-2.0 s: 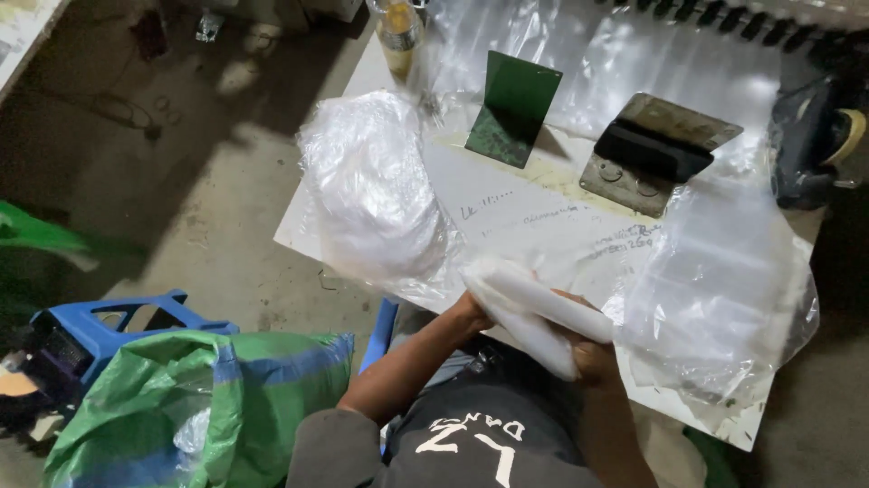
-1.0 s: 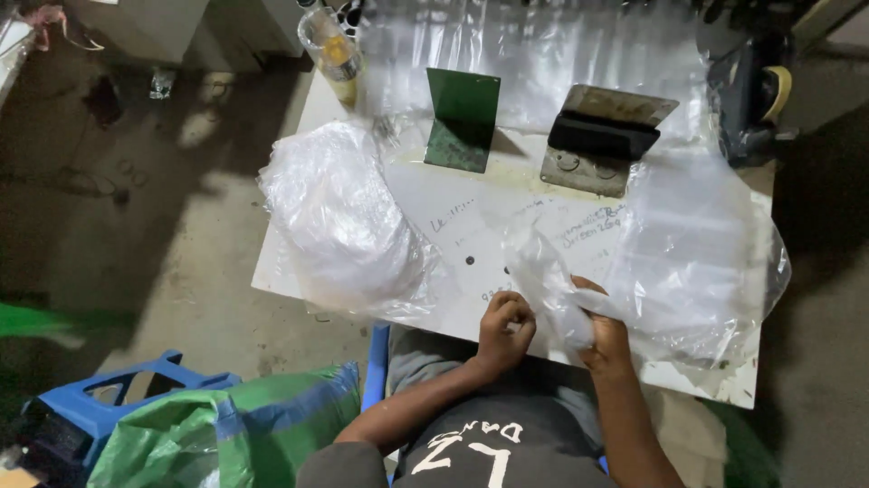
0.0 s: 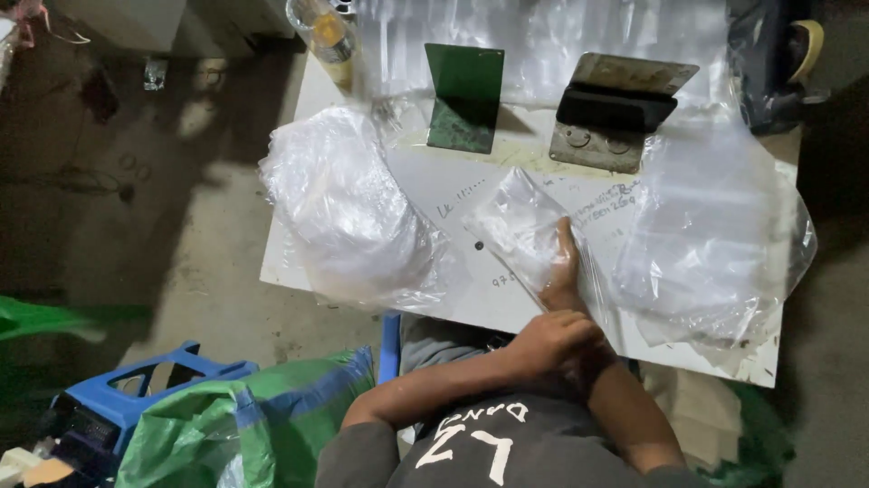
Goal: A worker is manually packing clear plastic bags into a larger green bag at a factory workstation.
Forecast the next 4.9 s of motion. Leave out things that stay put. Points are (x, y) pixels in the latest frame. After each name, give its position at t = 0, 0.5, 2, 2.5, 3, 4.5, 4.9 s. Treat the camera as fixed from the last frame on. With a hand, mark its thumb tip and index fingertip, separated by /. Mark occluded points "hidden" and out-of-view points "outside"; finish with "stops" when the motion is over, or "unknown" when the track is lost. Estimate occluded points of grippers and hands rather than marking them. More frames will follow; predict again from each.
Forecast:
folded stack of clear plastic bags: (521, 230) (510, 234) (502, 225) (502, 225) (502, 225) hidden hidden
stack of clear plastic bags: (706, 230) (706, 230) (703, 239) (645, 295) (555, 403) (507, 227) (499, 232)
clear plastic packing sleeve: (532, 247) (529, 234) (522, 227) (522, 227) (522, 227) (561, 231) hidden
left hand: (599, 343)/(596, 334) (519, 236)/(516, 202) (674, 224)/(640, 215) (575, 334)/(587, 289) (515, 345)/(521, 374) (485, 229)/(477, 194) (486, 221)/(452, 192)
right hand: (558, 236)/(521, 245) (602, 199)/(601, 181) (737, 205)/(754, 203) (687, 346)/(677, 332) (562, 391)/(512, 372) (451, 240)/(454, 201) (524, 230)/(550, 208)

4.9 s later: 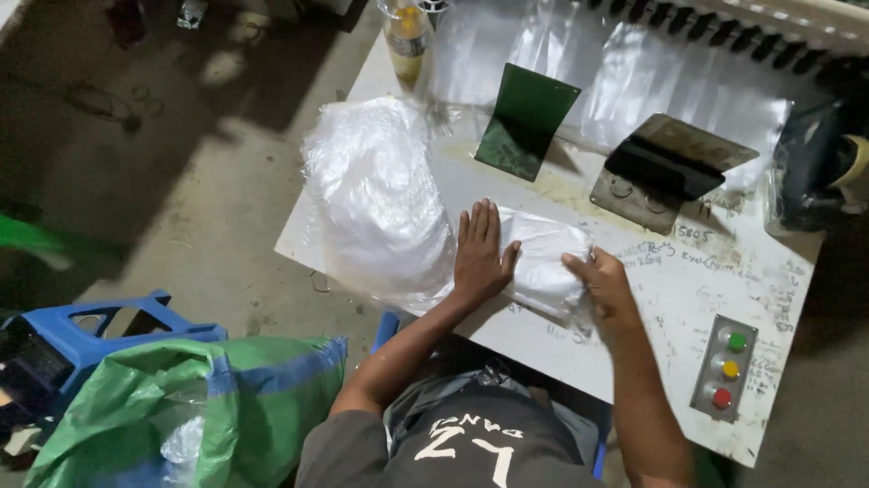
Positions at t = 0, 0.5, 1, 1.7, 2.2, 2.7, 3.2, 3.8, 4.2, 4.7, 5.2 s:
stack of clear plastic bags: (536, 258) (544, 284) (544, 316) (663, 354) (651, 328) (617, 320) (564, 301) (587, 318) (584, 284) (545, 289) (568, 287)
clear plastic packing sleeve: hidden hidden (381, 199) (577, 301) (576, 284) (581, 275) (539, 277) (589, 278) (583, 278) (554, 296) (588, 296)
left hand: (523, 243)/(496, 207) (511, 278)/(504, 254) (406, 234)/(405, 242) (538, 267)/(564, 289) (515, 272)/(514, 287) (510, 258)/(511, 275) (535, 291)/(522, 292) (534, 290)/(567, 273) (609, 328)/(607, 322) (611, 389)/(622, 369) (557, 285)/(574, 251)
right hand: (560, 261)/(585, 246) (544, 309)/(540, 299) (550, 339)/(556, 297) (682, 393)/(698, 372) (665, 359)/(687, 342) (645, 354)/(644, 327) (594, 357)/(596, 318) (598, 344)/(600, 312) (607, 324)/(607, 313) (603, 290)/(600, 282) (509, 284)/(523, 243)

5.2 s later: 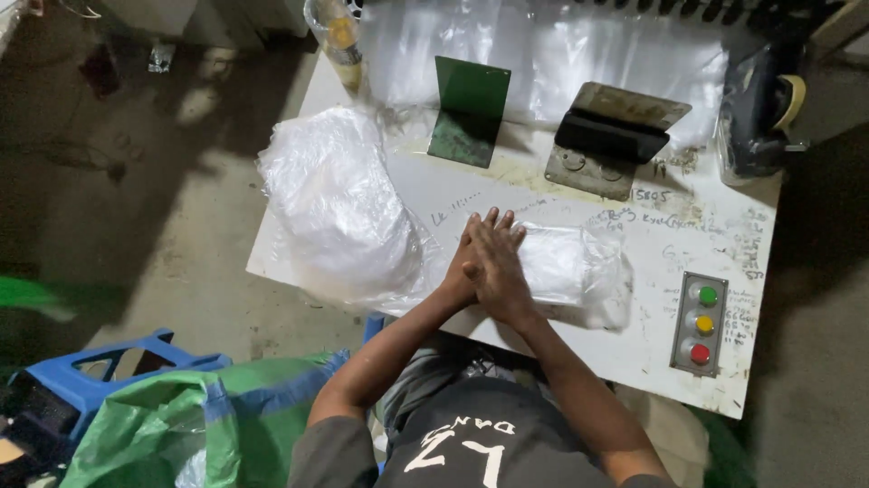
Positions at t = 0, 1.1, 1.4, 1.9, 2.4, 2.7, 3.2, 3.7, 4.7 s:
stack of clear plastic bags: (536, 263) (528, 338) (531, 340) (523, 238) (528, 231) (523, 250) (552, 275) (560, 230) (560, 230)
stack of clear plastic bags: hidden (449, 43) (449, 43) (449, 43) (449, 43) (449, 43) (449, 43) (449, 43) outside
stack of clear plastic bags: hidden (629, 63) (629, 63) (629, 63) (629, 63) (629, 63) (629, 63) (629, 63) (733, 133)
clear plastic packing sleeve: (557, 268) (528, 338) (529, 340) (518, 242) (523, 235) (521, 253) (553, 275) (564, 224) (564, 224)
left hand: (517, 262)/(528, 226) (531, 294)/(523, 278) (534, 296)/(521, 288) (502, 271)/(498, 264) (527, 268)/(526, 256) (548, 286)/(551, 282) (519, 217)/(518, 215) (365, 79)/(393, 92) (423, 27)/(382, 28)
right hand: (462, 268)/(475, 226) (549, 293)/(557, 282) (538, 296)/(551, 297) (815, 147)/(803, 146) (780, 176)/(778, 190) (635, 242)/(626, 253) (562, 270)/(577, 259) (722, 114)/(716, 130) (741, 208)/(739, 187)

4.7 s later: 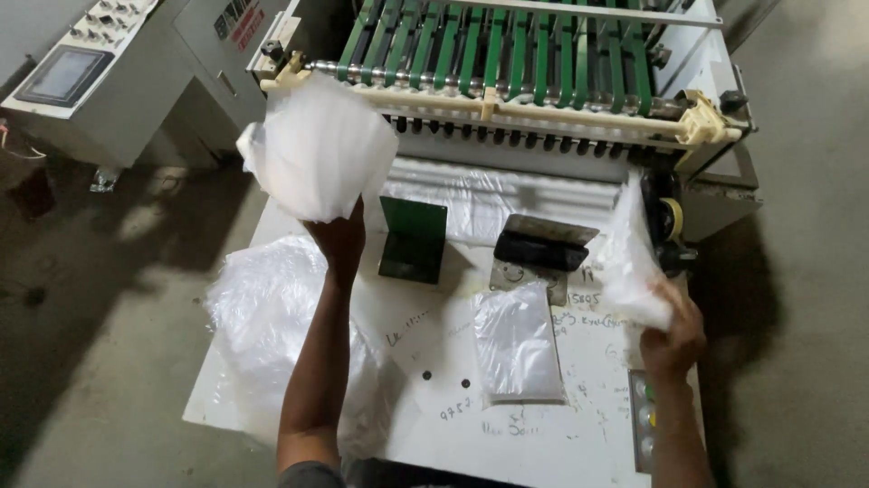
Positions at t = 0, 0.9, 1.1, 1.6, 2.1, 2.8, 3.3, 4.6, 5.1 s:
stack of clear plastic bags: (320, 146) (482, 414) (523, 331) (490, 393) (479, 406) (490, 378) (512, 462) (531, 455) (463, 475)
stack of clear plastic bags: (631, 258) (600, 383) stops
left hand: (364, 185)/(327, 185) (475, 389)/(457, 379) (468, 407)/(468, 390) (444, 415)/(442, 420) (440, 404)/(420, 382) (294, 374)/(281, 376) (309, 380)/(292, 389) (422, 392)/(424, 404) (454, 415)/(446, 412)
right hand: (657, 310)/(650, 293) (516, 394)/(511, 380) (535, 388)/(537, 354) (523, 462)/(555, 409) (489, 429)/(494, 410) (492, 396)/(491, 374) (511, 443)/(498, 438) (545, 486)/(535, 447) outside/(475, 464)

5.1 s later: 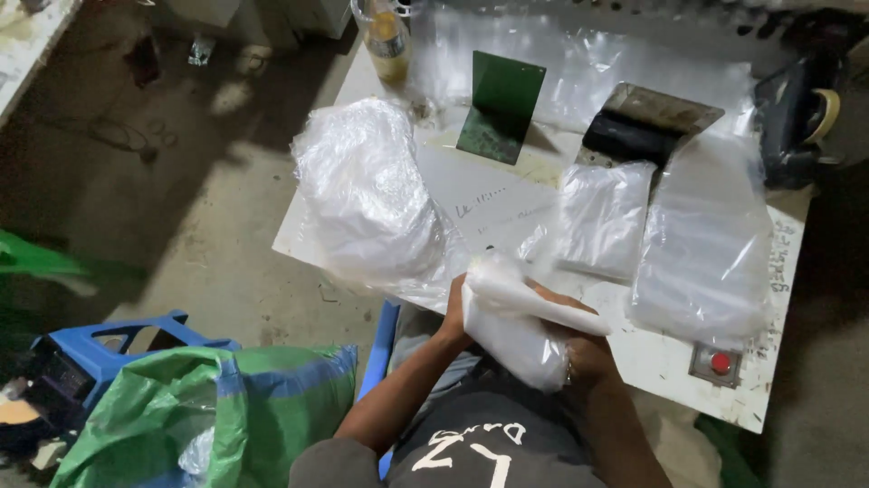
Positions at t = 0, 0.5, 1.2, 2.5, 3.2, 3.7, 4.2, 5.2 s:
stack of clear plastic bags: (523, 319) (555, 304) (575, 258) (527, 277) (515, 271) (515, 271) (515, 271) hidden
stack of clear plastic bags: (703, 241) (703, 241) (703, 241) (705, 241) (596, 372) (534, 421) (521, 352) (512, 286)
clear plastic packing sleeve: (513, 258) (529, 270) (575, 264) (555, 292) (540, 281) (540, 281) (540, 281) (584, 312)
left hand: (517, 277)/(509, 275) (515, 277)/(519, 258) (585, 352)/(585, 349) (551, 277)/(524, 232) (539, 379)/(537, 387) (510, 363)/(500, 360) (478, 307)/(511, 329) (508, 270)/(515, 242)
right hand: (557, 353)/(539, 305) (578, 315)/(573, 289) (603, 277)/(577, 295) (710, 238)/(739, 229) (634, 409)/(657, 365) (552, 409)/(506, 395) (558, 366)/(558, 352) (518, 290)/(540, 262)

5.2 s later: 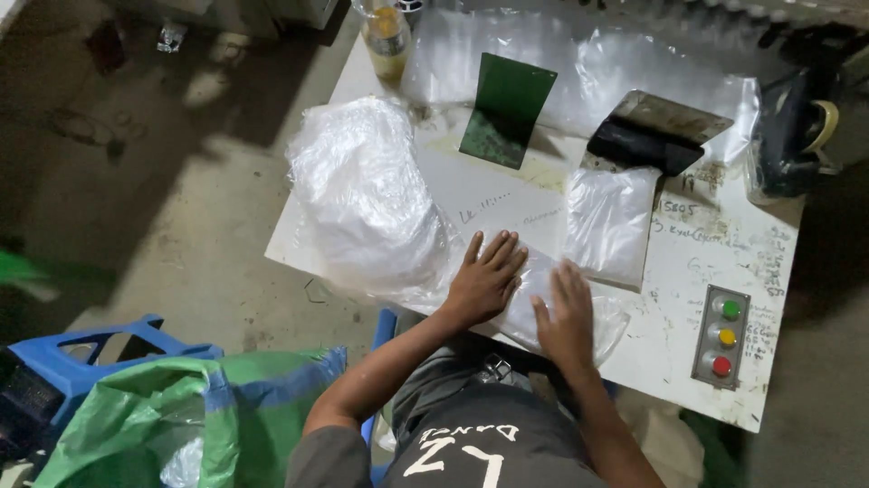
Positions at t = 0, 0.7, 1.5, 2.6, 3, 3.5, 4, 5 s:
stack of clear plastic bags: (536, 298) (539, 284) (596, 281) (599, 316) (636, 314) (566, 302) (557, 294) (595, 256)
clear plastic packing sleeve: hidden hidden (396, 235) (551, 285) (550, 287) (528, 285) (533, 278) (595, 266)
left hand: (518, 277)/(525, 248) (516, 286)/(490, 238) (441, 262)/(448, 255) (518, 292)/(518, 288) (512, 283)/(509, 295) (494, 275)/(504, 250) (489, 264)/(502, 257) (622, 376)/(621, 372)
right hand: (529, 296)/(551, 268) (548, 295)/(554, 286) (621, 302)/(618, 287) (623, 333)/(620, 305) (582, 345)/(577, 304) (581, 341)/(568, 300) (565, 319)/(560, 301) (605, 306)/(607, 289)

